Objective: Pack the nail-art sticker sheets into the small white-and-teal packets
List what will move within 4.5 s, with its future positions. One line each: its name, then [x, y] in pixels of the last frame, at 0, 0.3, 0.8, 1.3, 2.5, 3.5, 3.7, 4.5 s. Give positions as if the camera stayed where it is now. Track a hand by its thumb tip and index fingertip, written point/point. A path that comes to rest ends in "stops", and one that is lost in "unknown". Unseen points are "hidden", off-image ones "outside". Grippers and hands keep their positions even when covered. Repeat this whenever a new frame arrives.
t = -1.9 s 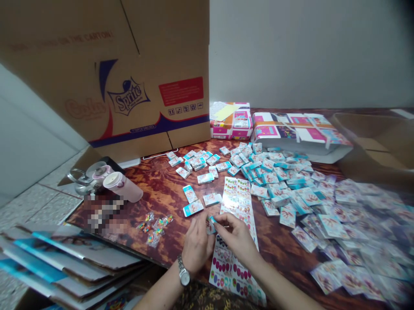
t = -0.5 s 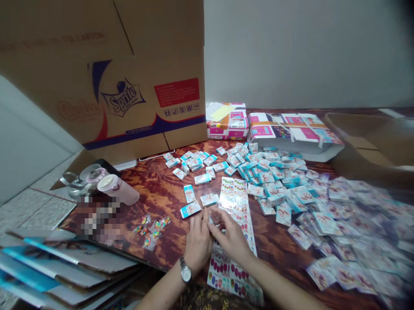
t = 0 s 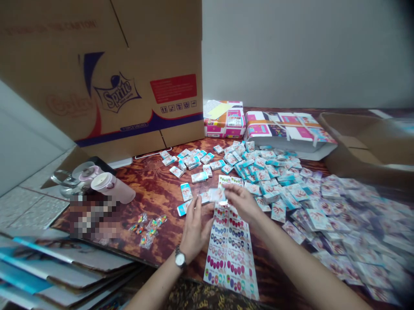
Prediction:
nail-art sticker sheet: hidden [221, 215] [220, 214] [214, 227] [203, 232] [200, 226] [203, 229] [208, 228]
left hand: [210, 219]/[202, 197] [205, 225]/[204, 210] [211, 230]/[210, 212] [210, 220]/[212, 222] [206, 230]/[206, 221] [197, 233]/[193, 232] [204, 231]/[200, 231] [190, 217]/[193, 206]
right hand: [225, 190]/[223, 185] [220, 225]/[220, 197] [222, 221]/[217, 220] [223, 217]/[215, 214] [213, 236]/[205, 227] [204, 223]/[202, 227] [204, 228]/[202, 231] [210, 226]/[212, 230]

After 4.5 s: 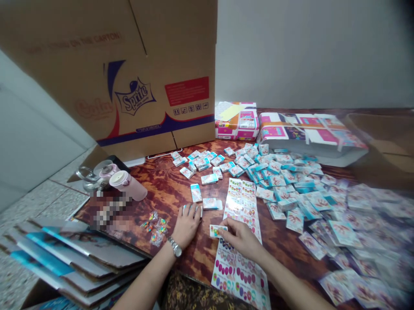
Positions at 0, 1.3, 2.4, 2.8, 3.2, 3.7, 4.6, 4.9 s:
small white-and-teal packet: [193, 209] [213, 231] [218, 228] [219, 226] [220, 227] [215, 226] [219, 228] [217, 221]
left hand: [199, 218]/[202, 207] [215, 239]/[216, 219] [210, 235]/[219, 221] [213, 236]/[220, 225] [214, 236]/[221, 223] [211, 234]/[214, 215] [213, 233]/[217, 214] [213, 233]/[213, 212]
right hand: [220, 228]/[222, 233] [220, 228]/[218, 230] [218, 229]/[221, 223] [219, 227]/[215, 222] [222, 225]/[217, 220] [218, 224]/[214, 223] [224, 230]/[221, 220] [220, 230]/[216, 216]

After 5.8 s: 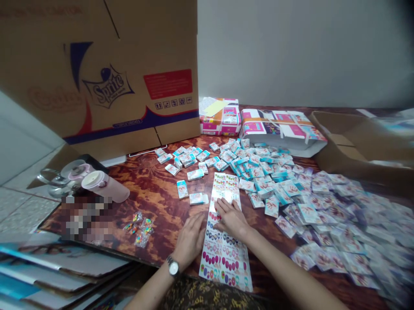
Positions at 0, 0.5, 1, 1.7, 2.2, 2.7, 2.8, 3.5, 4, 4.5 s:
nail-art sticker sheet: [215, 214] [213, 219] [208, 230] [198, 224] [193, 234] [193, 219] [193, 217] [167, 212] [191, 202] [208, 201]
small bags of colorful beads: [140, 229] [140, 229] [140, 229] [140, 229] [140, 229] [170, 235] [171, 237] [165, 242] [154, 244] [154, 244]
left hand: [204, 229]/[207, 214] [206, 223]/[209, 213] [203, 220]/[205, 219] [199, 224]/[198, 217] [177, 225]/[179, 222] [172, 230]/[167, 213] [170, 232]/[170, 217] [171, 239]/[174, 227] [180, 214]/[181, 203] [199, 210]/[198, 198]
right hand: [215, 224]/[213, 204] [221, 206]/[213, 204] [211, 226]/[204, 219] [212, 236]/[198, 230] [196, 230]/[196, 235] [199, 218]/[197, 222] [198, 216]/[195, 219] [171, 218]/[169, 218] [195, 204]/[190, 202] [211, 203]/[209, 204]

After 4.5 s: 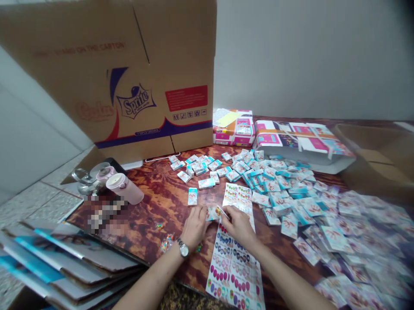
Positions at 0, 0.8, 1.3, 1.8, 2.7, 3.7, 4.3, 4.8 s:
small white-and-teal packet: [212, 214] [214, 230] [215, 230] [214, 231] [216, 231] [214, 229] [210, 229] [211, 230]
left hand: [210, 220]/[209, 207] [212, 238]/[216, 224] [210, 237]/[216, 223] [211, 240]/[216, 224] [207, 239]/[216, 224] [208, 238]/[214, 222] [207, 238]/[208, 217] [209, 234]/[209, 214]
right hand: [223, 214]/[220, 215] [220, 231]/[218, 221] [217, 231]/[216, 223] [217, 230]/[214, 222] [217, 232]/[213, 220] [217, 229]/[212, 222] [214, 226]/[211, 225] [215, 230]/[211, 219]

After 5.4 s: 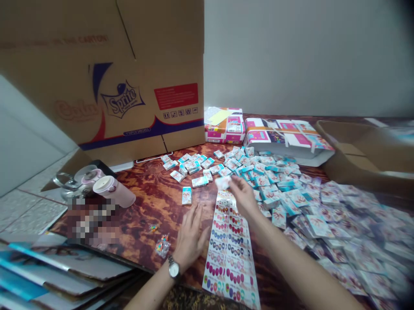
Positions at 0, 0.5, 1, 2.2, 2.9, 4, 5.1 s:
nail-art sticker sheet: [221, 220] [221, 220] [215, 223] [210, 236] [196, 232] [190, 229] [190, 230]
left hand: [206, 227]/[203, 206] [205, 233]/[208, 220] [216, 240]/[211, 211] [211, 235]/[210, 228] [188, 233]/[191, 228] [190, 253]/[193, 238] [179, 214]/[180, 212]
right hand: [229, 180]/[230, 175] [222, 238]/[221, 210] [223, 226]/[214, 222] [218, 231]/[213, 230] [199, 231]/[195, 229] [194, 234]/[191, 231] [198, 230]/[195, 231]

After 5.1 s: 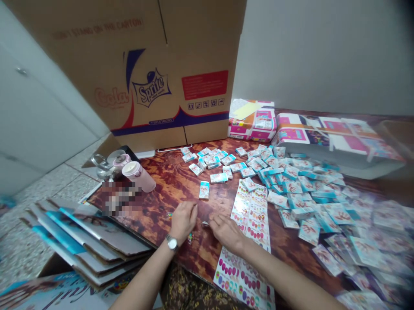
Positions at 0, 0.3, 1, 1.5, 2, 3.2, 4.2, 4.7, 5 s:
small white-and-teal packet: [204, 190] [207, 187] [219, 227] [221, 225] [226, 225] [230, 227] [223, 228] stops
nail-art sticker sheet: [206, 224] [226, 217] [233, 229] [231, 224] hidden hidden hidden hidden hidden
left hand: [197, 207]/[198, 205] [215, 195]/[208, 185] [214, 218]/[219, 223] [215, 214]/[220, 218] [220, 233]/[224, 216] [223, 237]/[228, 222] [219, 234]/[222, 214] [221, 234]/[221, 216] [219, 235]/[224, 220]
right hand: [214, 225]/[211, 226] [232, 221]/[228, 222] [235, 230]/[236, 237] [231, 222]/[229, 222] [231, 223]/[231, 213] [234, 228]/[229, 211] [229, 226]/[224, 223] [231, 227]/[225, 216] [229, 228]/[223, 220]

